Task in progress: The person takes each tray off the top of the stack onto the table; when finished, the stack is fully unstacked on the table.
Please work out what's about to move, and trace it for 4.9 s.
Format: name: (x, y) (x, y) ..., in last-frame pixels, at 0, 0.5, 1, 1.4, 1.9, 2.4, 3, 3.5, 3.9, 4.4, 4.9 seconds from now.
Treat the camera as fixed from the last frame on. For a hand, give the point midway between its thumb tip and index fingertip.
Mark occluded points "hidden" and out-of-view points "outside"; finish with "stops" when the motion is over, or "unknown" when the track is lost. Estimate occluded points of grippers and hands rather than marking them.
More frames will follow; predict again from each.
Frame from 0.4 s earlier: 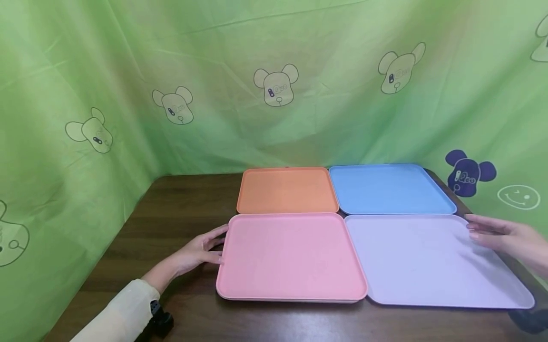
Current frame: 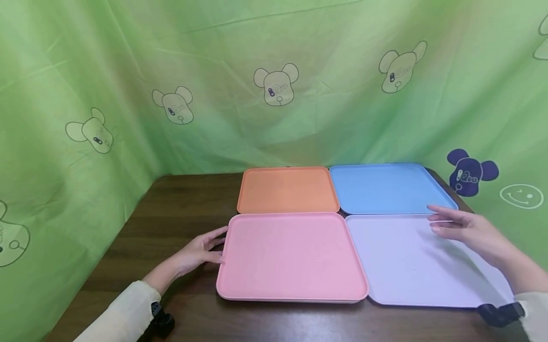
right hand: (444, 216) (402, 221) (380, 234) (375, 239) (366, 238) (364, 239) stops

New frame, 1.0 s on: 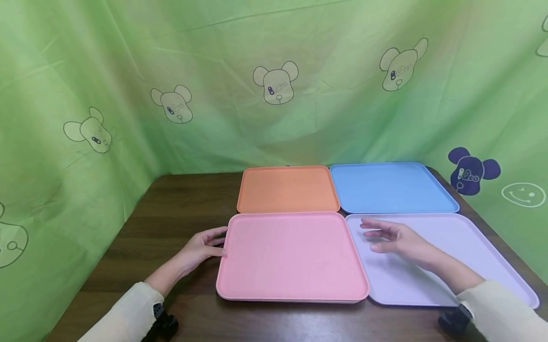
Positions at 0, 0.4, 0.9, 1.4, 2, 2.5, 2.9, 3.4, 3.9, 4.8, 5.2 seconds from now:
pink tray: (290, 256) (290, 256) (290, 256) (290, 256) (290, 256) (286, 260) (285, 263) (285, 263) (282, 261) (280, 252) (279, 244)
left hand: (243, 240) (243, 240) (243, 241) (244, 242) (243, 243) (239, 241) (238, 243) (237, 245) (234, 240) (229, 243) (229, 237)
right hand: (381, 234) (375, 238) (367, 238) (365, 238) stops

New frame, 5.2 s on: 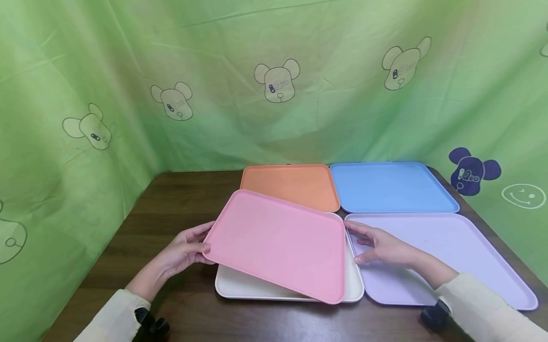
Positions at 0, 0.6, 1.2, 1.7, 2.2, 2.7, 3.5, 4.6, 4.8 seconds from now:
pink tray: (279, 243) (260, 207) (229, 188) (207, 185) (191, 186) (187, 191) (186, 194) (191, 194) (193, 193)
left hand: (229, 235) (217, 216) (188, 203) (168, 200) (151, 204) (145, 208) (147, 211) (155, 212) (158, 212)

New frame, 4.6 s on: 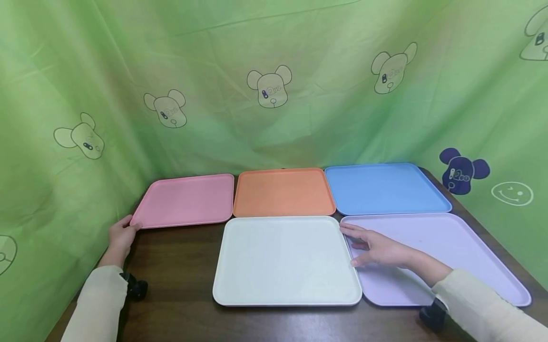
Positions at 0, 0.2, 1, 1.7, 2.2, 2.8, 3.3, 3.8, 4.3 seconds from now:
left hand: (150, 219) (153, 219) (157, 218) (160, 215) (188, 221) (225, 238) (238, 248) stops

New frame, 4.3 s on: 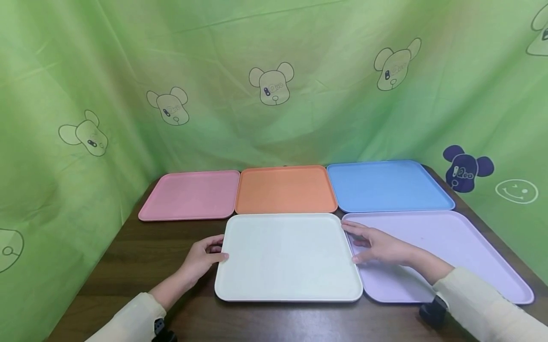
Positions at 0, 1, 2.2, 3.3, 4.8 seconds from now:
white tray: (287, 256) (285, 254) (274, 249) (208, 239) (157, 258)
left hand: (242, 246) (240, 240) (228, 233) (166, 233) (119, 249)

